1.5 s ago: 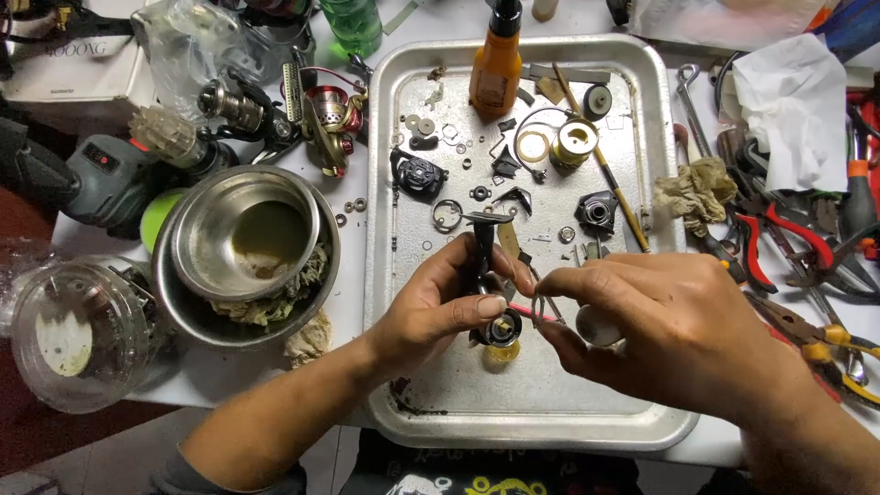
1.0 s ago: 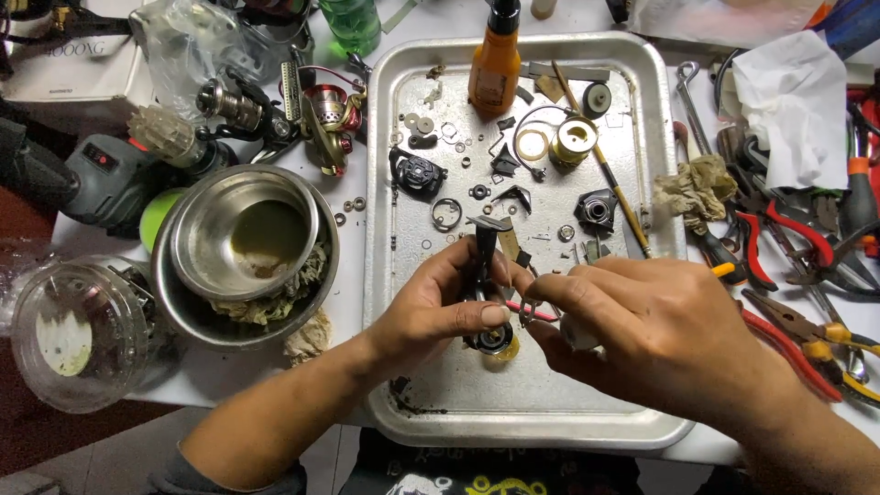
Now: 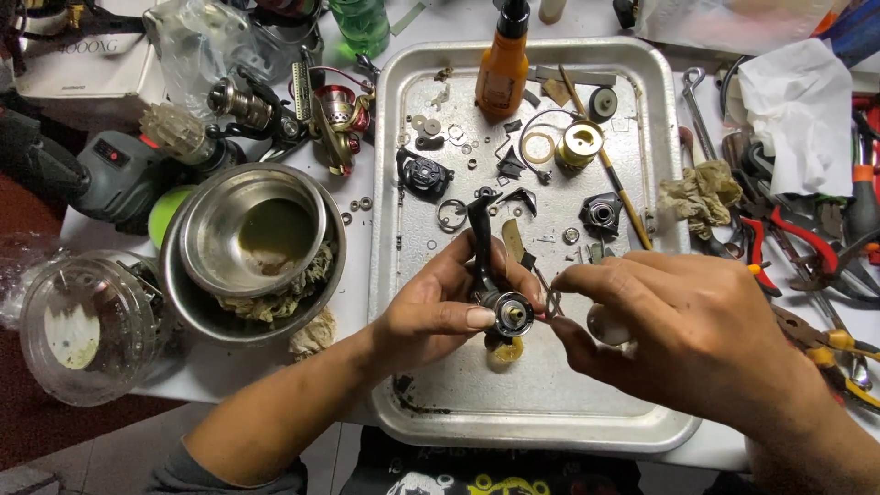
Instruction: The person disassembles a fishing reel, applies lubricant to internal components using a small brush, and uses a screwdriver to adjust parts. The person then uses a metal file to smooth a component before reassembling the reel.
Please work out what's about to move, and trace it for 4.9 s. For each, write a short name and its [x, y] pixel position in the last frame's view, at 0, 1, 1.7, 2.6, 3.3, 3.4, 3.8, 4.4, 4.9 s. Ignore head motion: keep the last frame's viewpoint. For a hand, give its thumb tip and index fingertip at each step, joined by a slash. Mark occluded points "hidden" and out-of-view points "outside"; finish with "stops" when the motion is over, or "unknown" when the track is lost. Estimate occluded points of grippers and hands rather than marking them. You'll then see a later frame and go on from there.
black fishing reel body: [490, 286] [486, 285] [486, 300] [491, 297] [501, 305] [500, 308] [492, 309] stops
round metal retaining plate: [551, 304] [563, 298] [524, 314] [548, 310] [526, 317] [526, 317] [515, 316] stops
yellow and white screwdriver: [616, 319] [623, 316] [602, 327] [617, 328] [604, 330] [605, 330] [609, 329] [598, 334] [595, 336]
left hand: [483, 321]/[500, 270] [473, 319]/[495, 268] [509, 317]/[492, 293] [492, 331]/[496, 286] [514, 329]/[535, 292] [516, 330]/[539, 301] [506, 320]/[537, 316] [497, 327]/[541, 298] [502, 333]/[547, 295]
right hand: [557, 318]/[568, 289] [562, 320]/[581, 281] [529, 318]/[512, 281] [553, 319]/[563, 294] [533, 330]/[516, 279] [534, 330]/[514, 284] [537, 330]/[526, 283] [524, 345]/[510, 284] [521, 335]/[510, 280]

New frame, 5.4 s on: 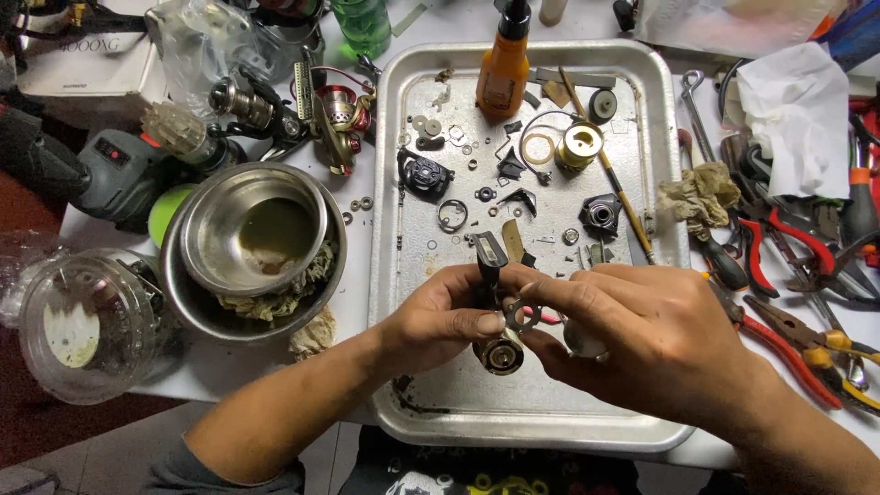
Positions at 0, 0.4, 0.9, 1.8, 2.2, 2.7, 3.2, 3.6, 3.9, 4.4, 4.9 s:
black fishing reel body: [494, 308] [491, 303] [492, 299] [495, 298] [492, 297] [486, 301] [480, 306] [475, 314] [474, 317] [492, 296] [496, 297]
round metal retaining plate: [520, 313] [509, 337] [507, 331] [511, 331] [511, 329] [518, 319] [515, 323] [511, 325] [519, 334] [522, 337] [509, 334]
left hand: [496, 325]/[539, 291] [486, 302]/[540, 281] [482, 300]/[542, 274] [486, 312]/[537, 275] [486, 317]/[528, 280] [499, 332]/[515, 284] [498, 339]/[516, 283] [494, 323]/[526, 283] [505, 327]/[538, 281] [494, 287]/[528, 267] [487, 289]/[533, 273]
right hand: [524, 325]/[508, 275] [529, 350]/[519, 311] [525, 352]/[515, 316] [529, 351]/[522, 314] [534, 355]/[525, 308] [511, 341]/[530, 294] [506, 350]/[536, 307] [531, 358]/[519, 308] [524, 353]/[507, 306] [514, 360]/[524, 316] [514, 356]/[517, 319]

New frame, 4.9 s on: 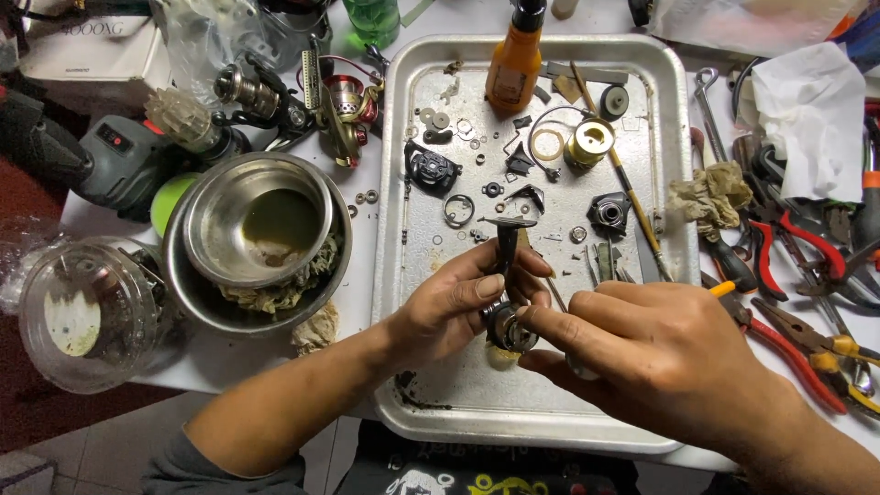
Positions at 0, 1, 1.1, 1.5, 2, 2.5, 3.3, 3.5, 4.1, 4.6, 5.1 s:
black fishing reel body: [505, 296] [509, 297] [509, 296] [509, 296] [509, 297] [508, 298] [504, 302] [501, 300] [497, 296] [486, 286] [468, 265]
round metal retaining plate: [518, 333] [528, 330] [530, 328] [529, 329] [527, 332] [520, 332] [515, 337] [511, 335] [505, 330] [497, 319] [483, 289]
yellow and white screwdriver: [605, 349] [604, 346] [604, 345] [606, 351] [606, 356] [608, 356] [621, 350] [638, 330] [650, 286] [653, 254] [633, 265]
left hand: [496, 287]/[543, 272] [496, 315]/[541, 268] [498, 320]/[541, 271] [499, 320]/[541, 269] [498, 323]/[541, 269] [495, 321]/[541, 269] [494, 338]/[541, 264] [490, 329]/[539, 270] [486, 301]/[533, 271] [486, 275]/[518, 263] [468, 230]/[491, 238]
right hand: [523, 356]/[527, 318] [513, 356]/[544, 313] [516, 352]/[548, 316] [517, 354]/[546, 311] [514, 356]/[532, 310] [516, 365]/[537, 308] [543, 345]/[569, 311] [563, 331]/[589, 288] [581, 291]/[602, 262] [594, 253]/[606, 239] [600, 283]/[600, 281]

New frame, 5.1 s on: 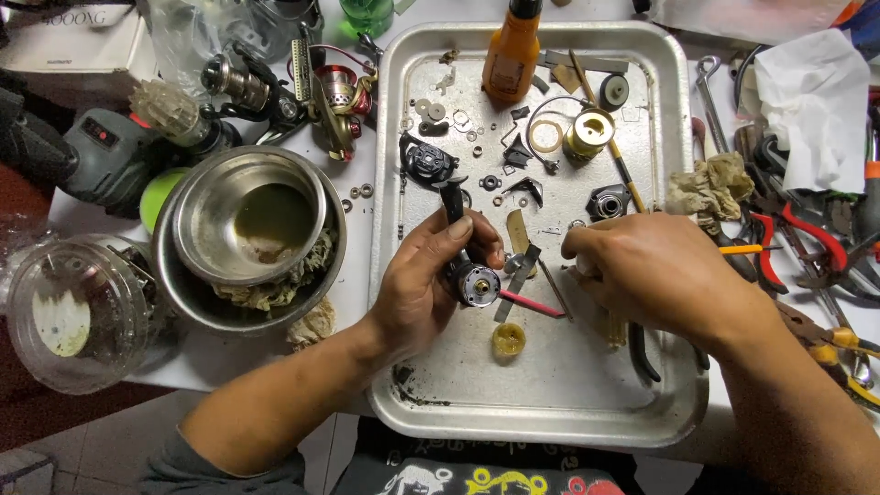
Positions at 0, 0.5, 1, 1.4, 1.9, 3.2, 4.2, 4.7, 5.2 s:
black fishing reel body: [465, 261] [476, 273] [485, 292] [483, 287] [486, 287] [485, 291] [482, 280] [481, 278] [479, 273]
round metal retaining plate: [480, 286] [486, 301] [487, 333] [485, 325] [488, 325] [485, 334] [484, 317] [484, 313] [490, 301]
yellow and white screwdriver: [633, 258] [614, 253] [599, 286] [673, 251] [728, 234] [706, 236] [692, 261] [693, 257] [703, 293]
tiny dark screw: [564, 267] [545, 277] [526, 288] [523, 276] [530, 272] [523, 288] [515, 271] [516, 263] [511, 283]
left hand: [464, 225]/[488, 233] [490, 251]/[503, 250] [512, 289]/[530, 278] [514, 279]/[524, 272] [513, 276]/[524, 275] [510, 287]/[522, 291] [508, 272]/[516, 278] [507, 265]/[517, 267] [488, 256]/[508, 249]
right hand: [598, 277]/[598, 275] [580, 270]/[587, 265] [533, 298]/[532, 277] [616, 238]/[594, 194] [835, 180]/[773, 191] [796, 189]/[760, 184] [742, 286]/[698, 249] [718, 275]/[690, 234] [737, 321]/[702, 295]

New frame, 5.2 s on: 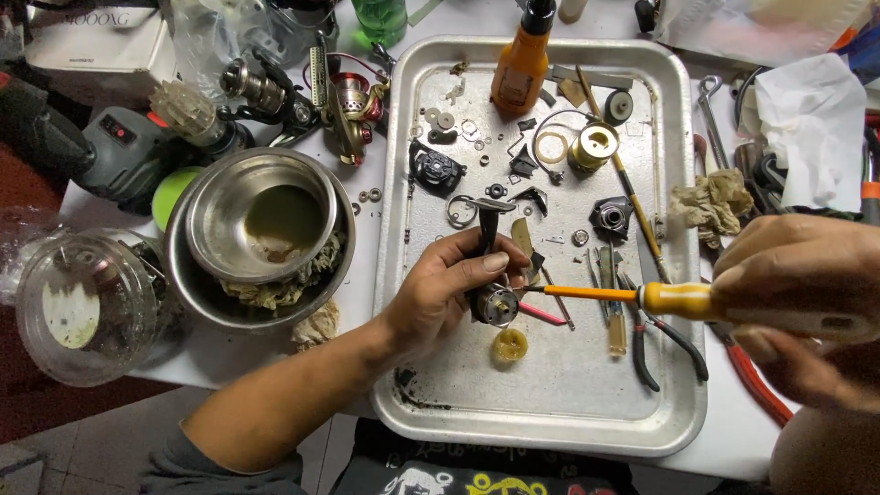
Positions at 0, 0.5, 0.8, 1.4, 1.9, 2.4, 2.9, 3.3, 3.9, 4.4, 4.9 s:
black fishing reel body: [490, 278] [493, 273] [494, 274] [496, 274] [495, 270] [491, 259] [488, 254] [486, 253] [488, 254] [485, 250] [482, 247]
round metal retaining plate: [499, 305] [507, 299] [509, 300] [512, 299] [513, 294] [512, 280] [507, 274] [504, 273] [507, 272] [505, 268] [499, 268]
yellow and white screwdriver: [708, 302] [692, 326] [690, 327] [681, 330] [675, 307] [666, 283] [660, 253] [659, 250] [658, 253] [714, 242] [674, 227]
tiny dark screw: [520, 289] [520, 287] [521, 288] [520, 286] [519, 281] [517, 268] [513, 261] [509, 260] [512, 260] hidden hidden
left hand: [499, 261]/[518, 256] [501, 270]/[518, 253] [501, 273]/[520, 255] [505, 284]/[523, 257] [507, 280]/[522, 249] [505, 269]/[514, 242] [504, 261]/[507, 234] [490, 251]/[506, 236] [495, 250]/[509, 235] [493, 244]/[503, 228] [489, 242]/[499, 224]
right hand: [742, 330]/[707, 304] [696, 362]/[706, 307] [687, 356]/[696, 312] [678, 361]/[678, 313] [688, 359]/[708, 278] [699, 311]/[781, 304] [721, 263]/[719, 207] [709, 259]/[712, 209] [698, 252]/[721, 243] [786, 206]/[768, 230] [674, 197]/[722, 218]

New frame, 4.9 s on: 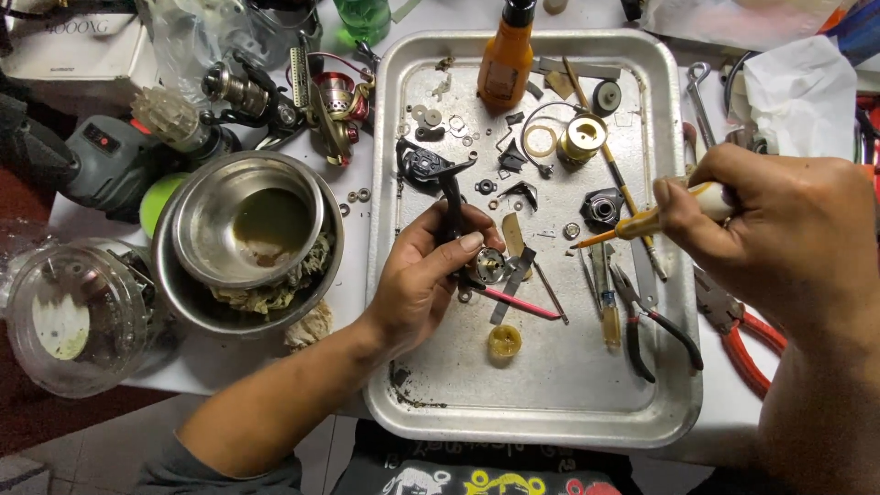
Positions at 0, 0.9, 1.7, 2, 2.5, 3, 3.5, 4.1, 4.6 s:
black fishing reel body: [467, 245] [471, 271] [471, 280] [471, 282] [475, 290] [474, 281] [480, 258] stops
round metal retaining plate: [485, 265] [476, 300] [471, 319] [472, 322] [470, 331] [475, 319] [499, 277] stops
yellow and white screwdriver: [660, 217] [693, 211] [700, 214] [694, 218] [689, 220] [696, 206] [672, 301] [669, 299] [664, 296]
tiny dark screw: [569, 252] [526, 254] [515, 260] [513, 263] [515, 276] [513, 260] [498, 292] stops
left hand: [473, 240]/[484, 220] [496, 258]/[493, 246] [499, 271]/[507, 262] [501, 275]/[508, 263] [505, 286]/[512, 280] [498, 276]/[509, 263] [482, 266]/[501, 223] [487, 269]/[506, 221] [491, 271]/[508, 226]
right hand: [659, 188]/[708, 207] [754, 148]/[743, 204] [778, 154]/[741, 203] [772, 155]/[734, 197] [764, 161]/[724, 190] [742, 192]/[740, 158] [700, 320]/[694, 284] [701, 322]/[714, 263] [697, 314]/[703, 252]

